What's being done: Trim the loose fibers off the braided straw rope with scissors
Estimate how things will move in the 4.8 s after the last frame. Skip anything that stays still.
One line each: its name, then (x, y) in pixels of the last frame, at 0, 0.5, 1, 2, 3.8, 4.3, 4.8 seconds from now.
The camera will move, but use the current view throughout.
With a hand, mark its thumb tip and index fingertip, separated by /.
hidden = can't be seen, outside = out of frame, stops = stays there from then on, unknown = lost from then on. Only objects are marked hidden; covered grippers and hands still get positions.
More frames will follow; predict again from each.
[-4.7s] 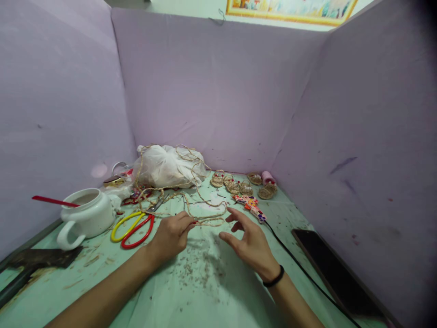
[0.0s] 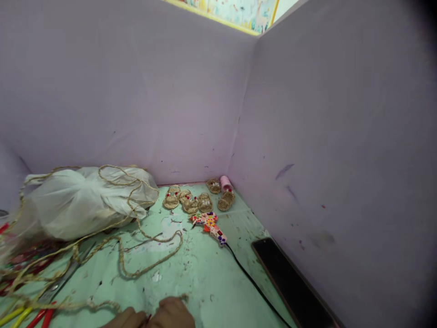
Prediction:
braided straw rope: hidden (148, 326) (150, 320) (147, 312) hidden hidden (156, 307)
straw sandal with red bead: (226, 201) (226, 201) (226, 201) (226, 201) hidden (217, 193) (220, 205)

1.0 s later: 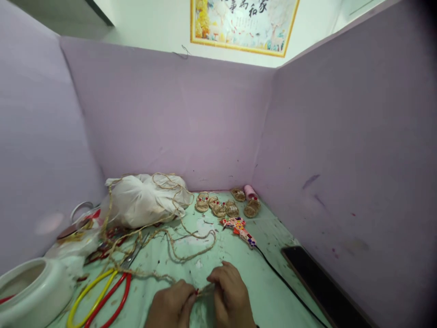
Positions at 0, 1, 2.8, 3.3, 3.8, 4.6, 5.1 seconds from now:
straw sandal with red bead: (252, 209) (252, 209) hidden (244, 199) (247, 210) stops
pink thread spool: (250, 192) (250, 192) (250, 192) (250, 192) (250, 191) (248, 205) (248, 205)
right hand: (220, 286)/(209, 284) (221, 274)/(219, 258) unknown

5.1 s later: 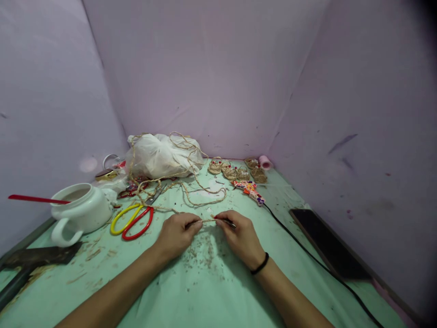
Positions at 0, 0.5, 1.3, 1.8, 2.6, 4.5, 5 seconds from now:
braided straw rope: (207, 220) (205, 227) (206, 233) (207, 232) (203, 219) hidden hidden
straw sandal with red bead: (259, 175) (259, 175) (259, 175) (259, 175) (259, 175) (257, 177) (243, 171)
straw sandal with white beads: (242, 175) (242, 175) (242, 175) (242, 175) (242, 175) (242, 174) (236, 164)
small woven straw sandal: (229, 171) (229, 171) (229, 171) (229, 171) (229, 171) (229, 171) (222, 162)
left hand: (201, 224)/(203, 225) (202, 228)/(202, 233) (203, 234)/(206, 237) (203, 233)/(207, 234) (189, 218)/(188, 224) unknown
right hand: (218, 223)/(214, 221) (213, 231)/(204, 224) (210, 232)/(205, 242) (209, 233)/(203, 239) (222, 223)/(221, 227) (246, 168)/(246, 170) (237, 161)/(238, 160)

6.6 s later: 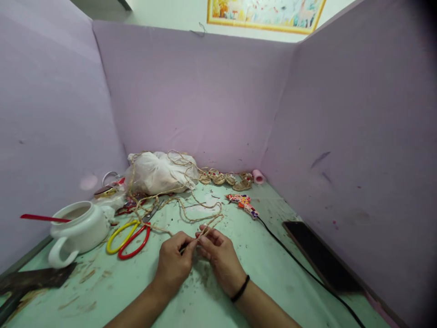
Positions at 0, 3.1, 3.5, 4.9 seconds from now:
braided straw rope: (201, 235) (195, 226) (196, 227) hidden
straw sandal with white beads: (230, 179) (230, 179) (226, 235) (226, 178)
left hand: (196, 239)/(195, 250) (193, 231)/(191, 240) (194, 231)/(191, 241) unknown
right hand: (200, 236)/(201, 229) (250, 215)/(246, 213) (236, 230)/(235, 227) (252, 182)/(249, 180)

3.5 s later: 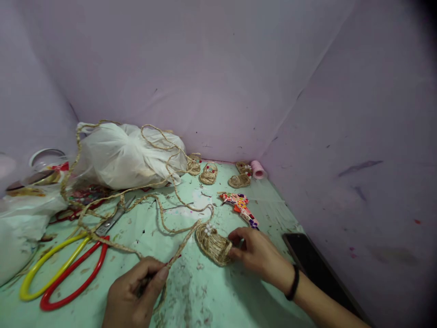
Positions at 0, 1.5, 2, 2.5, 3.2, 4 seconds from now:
braided straw rope: (175, 257) hidden (174, 260) (177, 266) (178, 272) (179, 274)
straw sandal with red bead: (240, 179) (245, 185) (225, 259) (227, 262) (228, 265) (228, 268)
straw sandal with white beads: (214, 244) (220, 170) stops
right hand: (231, 252)/(228, 243) (257, 185)/(252, 181) (265, 253)/(257, 246) (245, 295)/(237, 268) (243, 258)/(231, 234) (259, 256)/(247, 241)

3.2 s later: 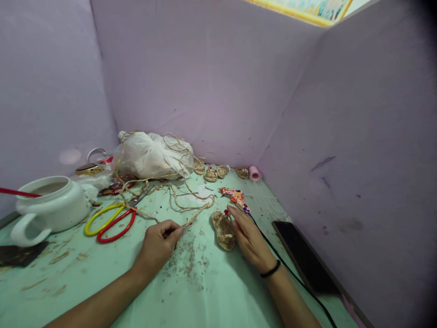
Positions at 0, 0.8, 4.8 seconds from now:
braided straw rope: (187, 224) (187, 225) (195, 248)
left hand: (186, 229)/(181, 237) (186, 229)/(181, 237) (188, 248)/(184, 259)
right hand: (233, 222)/(226, 207) (245, 220)/(238, 214) unknown

